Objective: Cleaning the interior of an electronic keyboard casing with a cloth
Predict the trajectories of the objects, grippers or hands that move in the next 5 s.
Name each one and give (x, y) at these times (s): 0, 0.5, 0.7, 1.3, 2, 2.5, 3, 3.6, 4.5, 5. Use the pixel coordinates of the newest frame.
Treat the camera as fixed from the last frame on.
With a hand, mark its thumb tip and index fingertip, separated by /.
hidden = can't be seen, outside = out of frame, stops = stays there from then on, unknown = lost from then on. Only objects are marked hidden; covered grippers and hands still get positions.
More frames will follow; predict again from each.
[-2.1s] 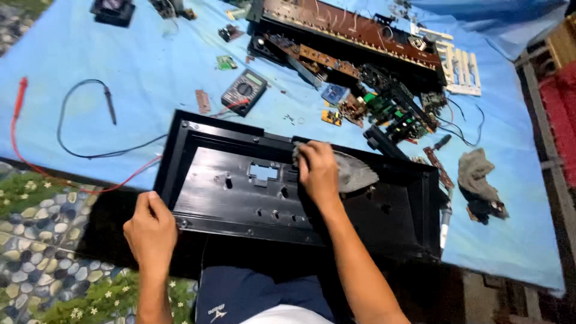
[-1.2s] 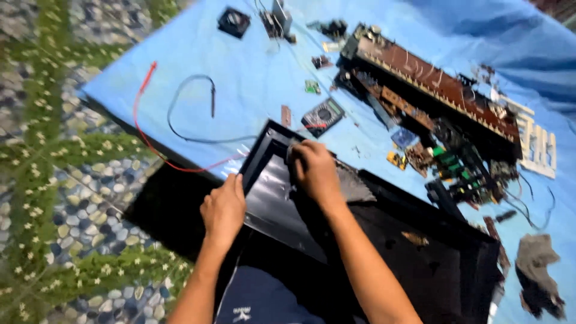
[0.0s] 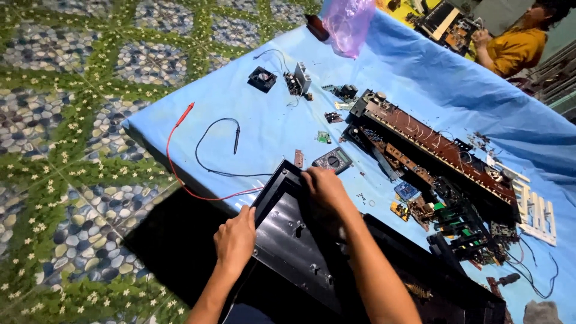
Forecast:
black plastic keyboard casing: (362, 264) (369, 268) (370, 266) (369, 265) (372, 266) (371, 264) (375, 263) (375, 266) (359, 268) (352, 270)
gray cleaning cloth: (326, 202) (329, 206) (318, 197) (322, 198) (375, 205) (447, 215) (402, 239) (414, 245) (487, 297) (470, 283)
right hand: (302, 174)/(309, 181) (311, 178)/(313, 182) (294, 164)/(297, 171) (304, 174)/(312, 181) (398, 192)/(398, 187) (466, 196)/(474, 192) (383, 214)/(385, 222) (369, 211)/(374, 217) (439, 260)/(443, 265) (412, 246)/(411, 238)

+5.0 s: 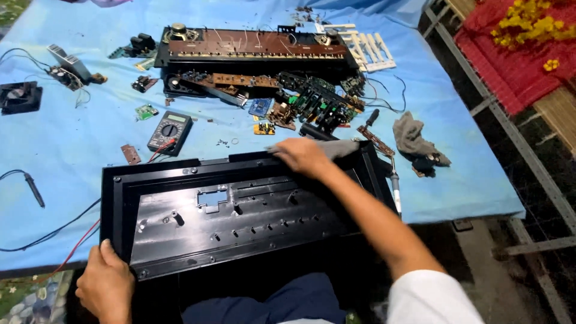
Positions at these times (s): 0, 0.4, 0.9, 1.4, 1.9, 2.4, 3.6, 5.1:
black plastic keyboard casing: (252, 209) (257, 210) (257, 212) (254, 210) (247, 212) (254, 209) (265, 201) (231, 203)
gray cleaning cloth: (331, 149) (360, 147) (390, 148) (381, 155) (375, 148) (374, 153) (390, 179) (405, 206)
left hand: (105, 243)/(105, 254) (113, 241)/(112, 252) (112, 239)/(112, 251) (113, 239)/(103, 250) (262, 198)/(242, 172) (314, 202)/(302, 176) (313, 199)/(312, 179) (294, 177)/(298, 161)
right hand: (277, 154)/(273, 148) (348, 147)/(349, 141) (397, 137)/(397, 136) (386, 141)/(386, 143) (372, 146)/(378, 147) (370, 151)/(378, 150) (382, 179)/(391, 181) (393, 209)/(405, 202)

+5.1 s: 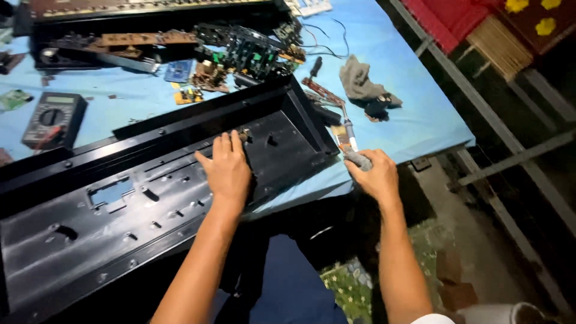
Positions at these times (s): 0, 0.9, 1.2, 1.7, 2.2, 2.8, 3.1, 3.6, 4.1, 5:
black plastic keyboard casing: (162, 198) (156, 195) (166, 188) (172, 185) (170, 182) (146, 202) (146, 202) (157, 187) stops
gray cleaning cloth: (358, 159) (324, 121) (332, 128) (335, 134) (317, 181) (291, 192) (245, 214) (153, 252) (25, 287) outside
left hand: (234, 152)/(235, 134) (235, 155)/(234, 135) (240, 153)/(237, 135) (240, 166)/(230, 148) (236, 168)/(227, 152) (185, 195)/(163, 172) outside outside outside outside
right hand: (347, 165)/(357, 156) (318, 121)/(327, 120) (320, 130)/(332, 128) (329, 138)/(342, 129) (293, 196)/(292, 183) (266, 208)/(261, 198) (202, 240)/(195, 227) (102, 298)/(88, 286) outside outside

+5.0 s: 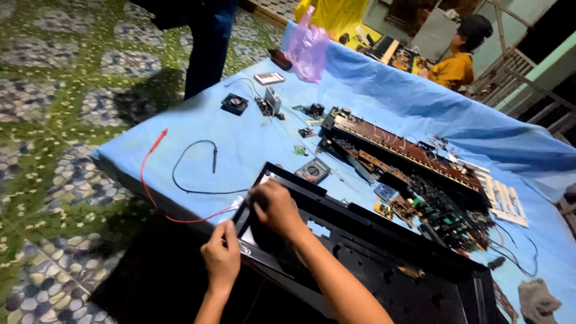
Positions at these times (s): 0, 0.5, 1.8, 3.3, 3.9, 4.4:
black plastic keyboard casing: (356, 257) (355, 249) (363, 249) (356, 238) (359, 260) (361, 258)
gray cleaning cloth: (259, 200) (265, 179) (280, 222) (255, 214) (265, 178) (269, 176)
left hand: (229, 226)/(234, 224) (230, 228)/(231, 218) (228, 234)/(231, 223) stops
right hand: (257, 204)/(252, 196) (266, 182)/(264, 174) (240, 220)/(235, 216) (237, 233)/(225, 227) (260, 193)/(252, 178) (264, 180)/(257, 166)

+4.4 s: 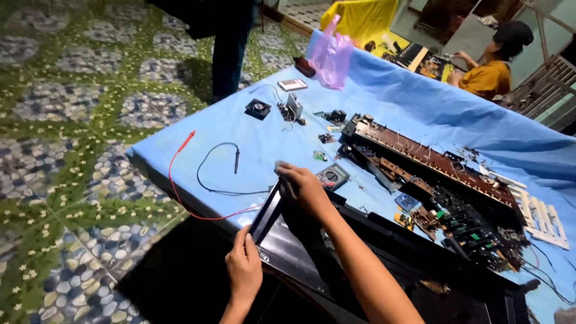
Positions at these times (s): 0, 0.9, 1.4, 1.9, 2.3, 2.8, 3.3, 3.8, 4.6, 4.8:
black plastic keyboard casing: (378, 268) (372, 262) (374, 269) (381, 275) (380, 271) (382, 274) (381, 275) (386, 280) stops
gray cleaning cloth: (288, 180) (332, 200) (355, 241) (330, 212) (297, 228) (300, 230) (302, 233) (302, 241) (305, 222) (321, 229)
left hand: (248, 237)/(250, 227) (248, 237)/(249, 225) (248, 240)/(248, 227) (246, 236)/(251, 228) (240, 236)/(255, 230) (243, 235)/(258, 228) (244, 236)/(252, 223) (248, 232)/(249, 225) (249, 229)/(262, 230) (247, 230)/(261, 232)
right hand: (282, 183)/(277, 169) (343, 208)/(333, 190) (359, 272)/(346, 242) (316, 207)/(318, 193) (275, 254)/(265, 237) (270, 252)/(261, 227) (274, 262)/(261, 245) (282, 274)/(268, 257) (312, 195)/(308, 191) (336, 214)/(337, 210)

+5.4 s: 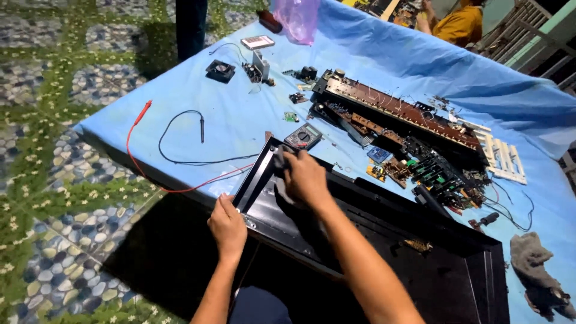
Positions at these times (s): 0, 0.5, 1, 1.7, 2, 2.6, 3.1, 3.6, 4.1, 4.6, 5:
gray cleaning cloth: (284, 176) (285, 175) (301, 179) (292, 186) (293, 188) (336, 178) (345, 186) (345, 192) (342, 198) (388, 197) (388, 204)
right hand: (285, 174)/(285, 157) (288, 173)/(282, 168) (282, 191)/(274, 184) (283, 218)/(270, 204) (287, 205)/(287, 186) (347, 186)/(344, 175) (354, 198)/(352, 182) (352, 207)/(345, 193) (345, 208)/(341, 203) (392, 200)/(394, 196) (394, 209)/(392, 202)

